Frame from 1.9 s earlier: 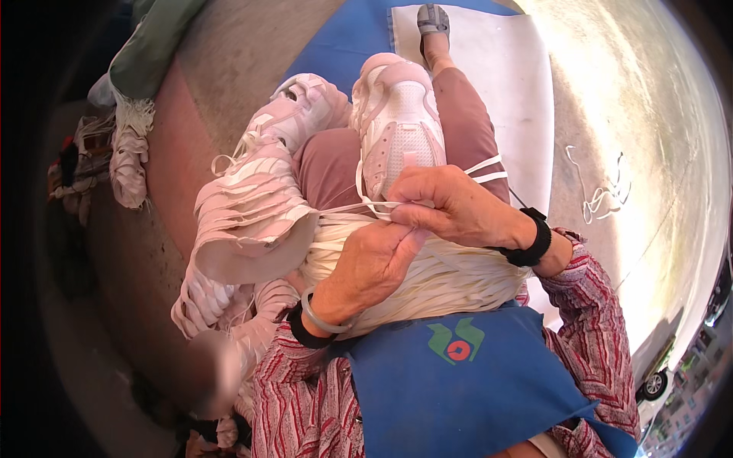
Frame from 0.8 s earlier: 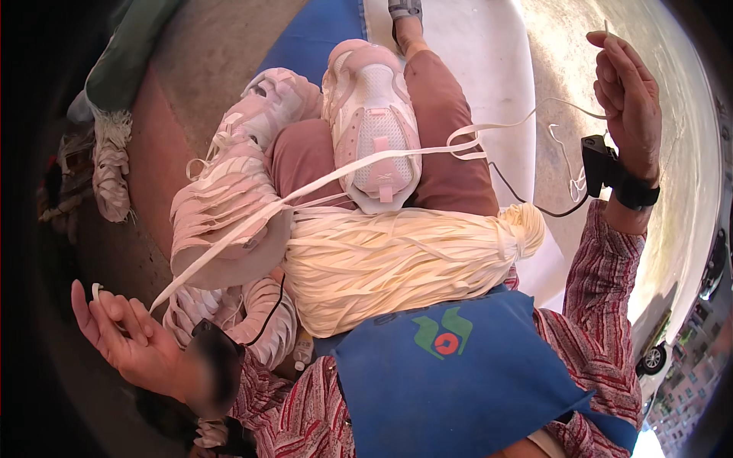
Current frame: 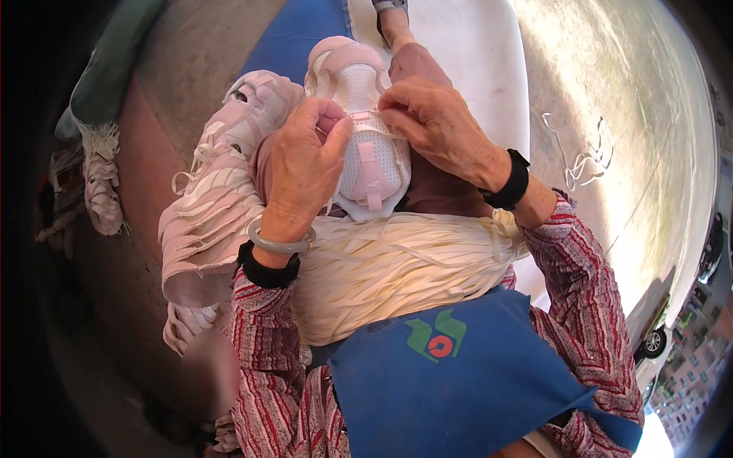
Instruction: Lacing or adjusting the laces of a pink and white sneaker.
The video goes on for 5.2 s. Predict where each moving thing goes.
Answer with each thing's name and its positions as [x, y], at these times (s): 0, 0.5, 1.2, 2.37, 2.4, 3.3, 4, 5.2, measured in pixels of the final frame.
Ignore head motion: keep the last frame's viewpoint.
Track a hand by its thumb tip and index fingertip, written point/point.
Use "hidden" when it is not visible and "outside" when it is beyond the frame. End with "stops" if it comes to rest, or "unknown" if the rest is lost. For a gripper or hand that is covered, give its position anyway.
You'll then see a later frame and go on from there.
left hand: [347, 125]/[340, 126] [348, 123]/[344, 112] [355, 122]/[352, 116] [350, 117]/[350, 113] [350, 117]/[349, 113] [337, 128]/[334, 120] [345, 130]/[336, 119] [340, 121]/[340, 115]
right hand: [388, 115]/[385, 109] [390, 113]/[390, 112] [389, 114]/[394, 113] [378, 112]/[385, 108] [378, 111]/[385, 107] [373, 121]/[371, 107] [376, 114]/[378, 108] [388, 111]/[382, 97]

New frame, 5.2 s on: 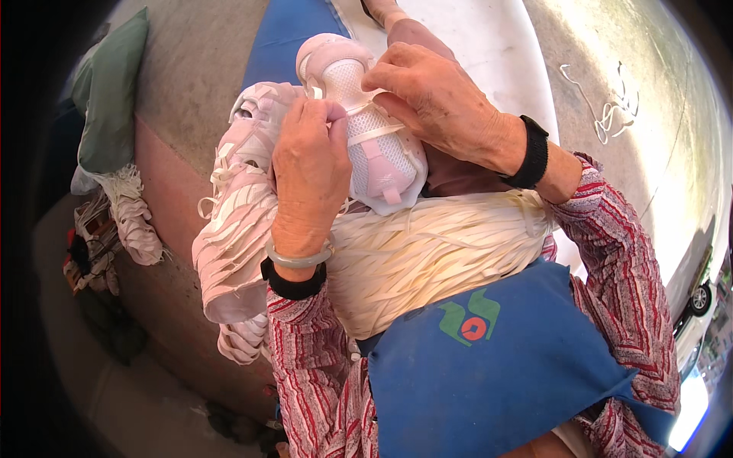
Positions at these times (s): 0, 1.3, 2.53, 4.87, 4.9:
white flat shoelace: [371, 134] [358, 106] hidden [359, 99] [359, 100]
left hand: [337, 118]/[336, 113] [298, 157]/[313, 146] unknown
right hand: [382, 98]/[371, 86] [339, 159]/[329, 160] [421, 86]/[415, 91] [400, 95]/[394, 85] [399, 94]/[394, 83]

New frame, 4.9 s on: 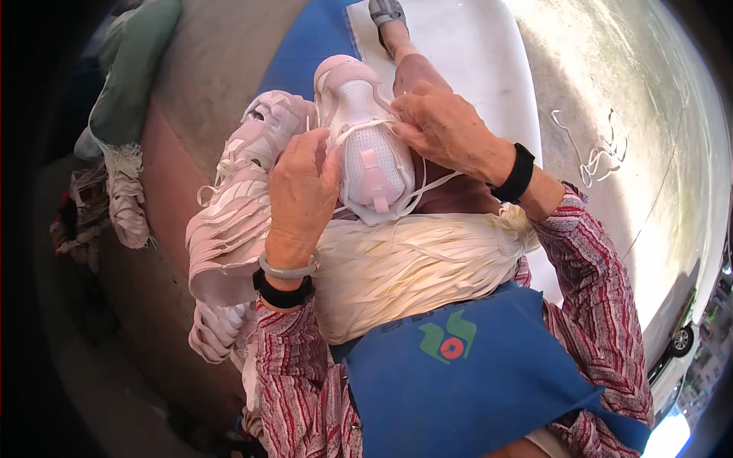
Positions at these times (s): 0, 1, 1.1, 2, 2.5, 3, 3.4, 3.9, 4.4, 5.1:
left hand: [335, 151]/[326, 136] [341, 140]/[332, 152] [342, 143]/[330, 154] [346, 152]/[340, 145] [333, 158]/[339, 142] [334, 161]/[343, 142] [318, 149]/[319, 132] [323, 153]/[316, 126] [350, 150]/[350, 137] [346, 133]/[339, 148]
right hand: [403, 124]/[399, 113] [466, 107]/[460, 103] [469, 128]/[463, 124] [398, 150]/[392, 138] [414, 141]/[399, 129] [409, 142]/[394, 129] [410, 132]/[391, 117] [408, 135]/[403, 125] [392, 138]/[387, 128] [377, 128]/[391, 137]

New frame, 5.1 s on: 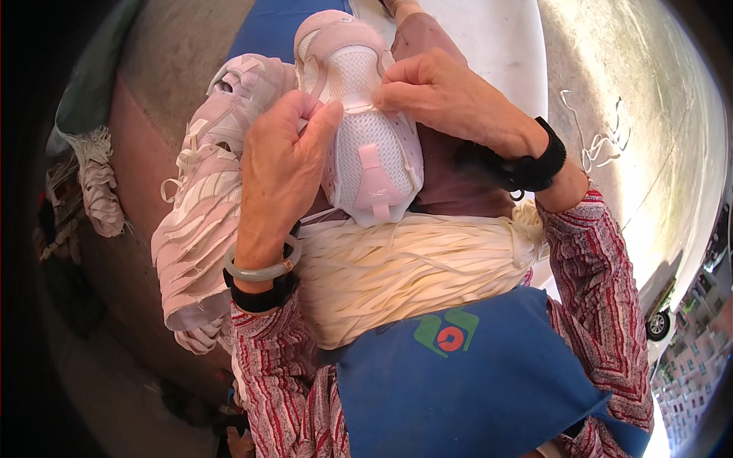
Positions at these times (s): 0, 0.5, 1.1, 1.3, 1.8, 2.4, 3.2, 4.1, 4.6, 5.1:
pink and white sneaker upper: [360, 114] [362, 116] [362, 119] [362, 119] [362, 119] [360, 118] [359, 118] [363, 110] [368, 105] [364, 98]
white flat shoelace: [359, 108] [355, 108] [361, 108] [364, 102] [364, 103] [360, 105] [359, 105] [380, 92] [386, 92] [391, 89]
left hand: [334, 107]/[324, 125] [329, 110]/[319, 113] [306, 147]/[310, 120] [306, 152]/[311, 131] [311, 128]/[310, 125] [311, 118]/[307, 123] [325, 110]/[319, 116] [373, 112]/[342, 105] [373, 113]/[357, 111] [370, 122]/[365, 109]
right hand: [376, 100]/[393, 112] [384, 101]/[385, 97] [437, 123]/[425, 109] [440, 132]/[422, 118] [433, 108]/[426, 101] [414, 100]/[410, 94] [397, 98]/[406, 101] [397, 129]/[413, 108] [408, 126]/[411, 114] [411, 127]/[394, 106]

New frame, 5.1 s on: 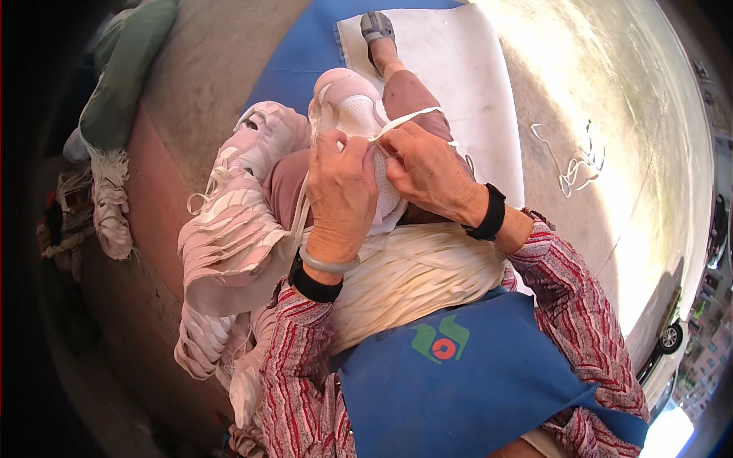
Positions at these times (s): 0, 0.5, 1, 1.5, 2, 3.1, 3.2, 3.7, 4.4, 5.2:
pink and white sneaker upper: [362, 137] [352, 150] [350, 149] [349, 151] [346, 159] [359, 161] [359, 161] [364, 155] stops
white flat shoelace: [380, 132] [351, 142] [382, 131] [384, 129] [345, 149] [370, 159] [372, 150] [372, 146] [363, 150] [368, 152]
left hand: [367, 156]/[362, 146] [351, 171]/[340, 144] [338, 173]/[323, 134] [329, 167]/[334, 138] [325, 176]/[314, 163] [429, 308]/[420, 303] [345, 191]/[344, 191] [347, 149]/[339, 144] [331, 148]/[338, 150] [354, 170]/[374, 191]
right hand: [396, 160]/[383, 145] [364, 160]/[360, 152] [351, 163]/[360, 156] [343, 159]/[355, 153] [379, 213]/[391, 215] [427, 266]/[422, 276] [407, 262]/[400, 270] [381, 260]/[368, 272] [405, 248]/[395, 263] [418, 333]/[423, 325]

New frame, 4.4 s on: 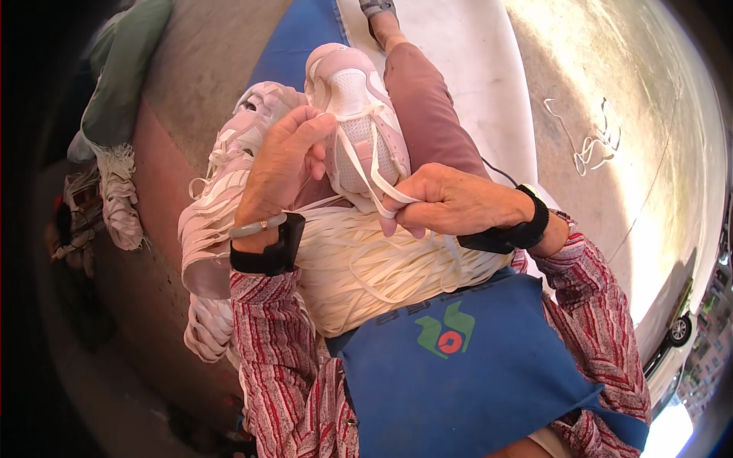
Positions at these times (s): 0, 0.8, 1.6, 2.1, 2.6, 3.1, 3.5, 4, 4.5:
pink and white sneaker upper: [357, 124] [362, 122] [362, 121] [361, 124] [363, 135] [363, 122] [365, 125] [367, 113] [362, 119]
white flat shoelace: [357, 116] [362, 117] [362, 132] [340, 127] [280, 138] [274, 148] [272, 132] [287, 207] [394, 186]
left hand: [325, 117]/[334, 120] [349, 138]/[373, 160] [355, 142]/[371, 157] [304, 143]/[327, 161] [140, 167]/[149, 165] [139, 203]/[211, 259] [141, 151]/[225, 210] [162, 311]/[229, 326] [444, 365]/[404, 356]
right hand: [405, 217]/[395, 234] [419, 310]/[425, 300] [400, 154]/[405, 129] [401, 140]/[398, 109] [426, 113]/[394, 139] [396, 175]/[387, 179] [388, 136]/[378, 138] [375, 147]/[369, 166] [391, 189]/[389, 155]

